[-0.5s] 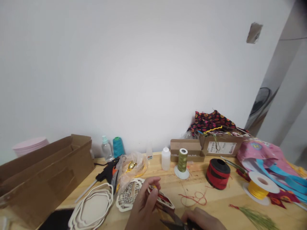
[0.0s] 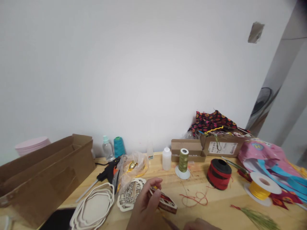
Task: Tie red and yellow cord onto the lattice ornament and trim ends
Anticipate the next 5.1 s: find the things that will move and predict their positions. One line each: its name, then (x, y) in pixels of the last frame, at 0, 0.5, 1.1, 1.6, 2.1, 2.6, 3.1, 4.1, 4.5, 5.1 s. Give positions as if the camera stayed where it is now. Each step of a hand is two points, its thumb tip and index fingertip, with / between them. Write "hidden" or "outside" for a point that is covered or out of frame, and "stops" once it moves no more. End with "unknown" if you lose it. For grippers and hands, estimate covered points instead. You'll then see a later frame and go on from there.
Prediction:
wooden lattice ornament with red fabric: (163, 200) (160, 211) (160, 219) (161, 212) (163, 199) (161, 197) (164, 194) (166, 191) (160, 187) (159, 190)
black-handled scissors: hidden (182, 211) outside (227, 205) stops
thin red cord piece: (194, 199) (194, 199) (194, 199) (194, 199) (194, 199) (194, 199) (194, 199) (194, 199) (194, 199) (184, 194)
left hand: (158, 188)/(160, 183) (150, 203)/(157, 209) outside outside/(163, 229) (155, 215)/(158, 216) (155, 212)/(159, 209) (160, 209)/(165, 208) (159, 207)/(161, 203) (153, 203)/(156, 199) (153, 207)/(156, 202)

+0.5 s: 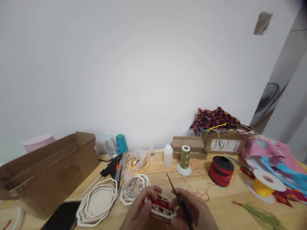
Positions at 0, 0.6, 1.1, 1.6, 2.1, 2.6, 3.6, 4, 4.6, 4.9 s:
wooden lattice ornament with red fabric: (161, 206) (162, 214) (162, 207) (164, 195) (163, 192) (165, 190) (167, 187) (161, 183) (161, 185) (161, 182)
black-handled scissors: (182, 206) (208, 226) (228, 201) stops
thin red cord piece: (201, 194) (201, 194) (201, 194) (201, 194) (201, 194) (201, 194) (201, 194) (201, 194) (185, 190) (183, 183)
left hand: (151, 198)/(158, 204) outside (161, 229)/(165, 223) (157, 209)/(159, 210) (156, 207)/(160, 204) (161, 204)/(166, 203) (160, 202)/(162, 198) (155, 198)/(157, 195) (154, 202)/(157, 197) (156, 199)/(158, 194)
right hand: (171, 226)/(169, 196) outside/(198, 211) (211, 198)/(205, 201) (166, 208)/(160, 200) (167, 194)/(163, 189) (170, 199)/(167, 191) (173, 187)/(172, 173) (198, 182)/(197, 188) (188, 186)/(185, 190) (182, 181)/(184, 188)

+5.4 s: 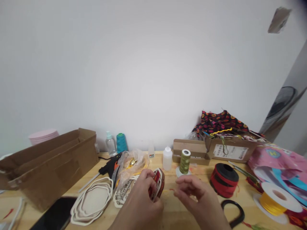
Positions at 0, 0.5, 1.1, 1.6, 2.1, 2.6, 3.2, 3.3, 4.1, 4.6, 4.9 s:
wooden lattice ornament with red fabric: (157, 183) (159, 181) (158, 181) (157, 181) (158, 181) (158, 181) (156, 185) (155, 188) (157, 192) stops
thin red cord piece: (176, 190) (167, 197) (156, 198) (156, 197) (155, 198) (152, 201) (161, 215) (163, 218) (154, 193) stops
left hand: (153, 201)/(154, 197) (157, 199)/(158, 197) (155, 199)/(155, 197) (153, 200)/(158, 196) (156, 201)/(160, 194) (154, 202)/(161, 188) (149, 205)/(157, 190) (148, 208)/(156, 193) (150, 209)/(158, 195) (152, 210)/(159, 196) (154, 210)/(159, 195)
right hand: (176, 189)/(177, 184) (170, 197)/(171, 204) (167, 199)/(167, 206) (168, 196)/(170, 204) (166, 196)/(169, 204) (163, 200)/(166, 193) (174, 211)/(170, 215) (174, 217)/(171, 219) (168, 207)/(168, 208) (168, 208)/(168, 210) (170, 206)/(169, 208)

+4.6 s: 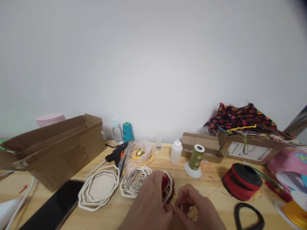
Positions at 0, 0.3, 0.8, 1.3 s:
right hand: (178, 206)/(179, 208) (180, 204)/(180, 206) (178, 205)/(172, 203) (176, 203)/(168, 207)

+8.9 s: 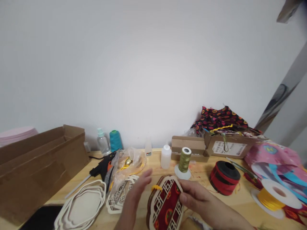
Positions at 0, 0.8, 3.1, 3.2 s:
wooden lattice ornament with red fabric: (166, 204) (159, 196) (165, 195) (162, 196)
right hand: (178, 197)/(167, 200) (175, 210)/(167, 206) (178, 205)/(171, 211) (176, 206)/(168, 211)

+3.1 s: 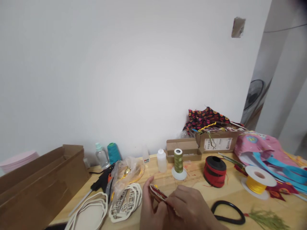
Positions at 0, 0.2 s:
left hand: (162, 200)/(153, 181) (162, 197)/(154, 188)

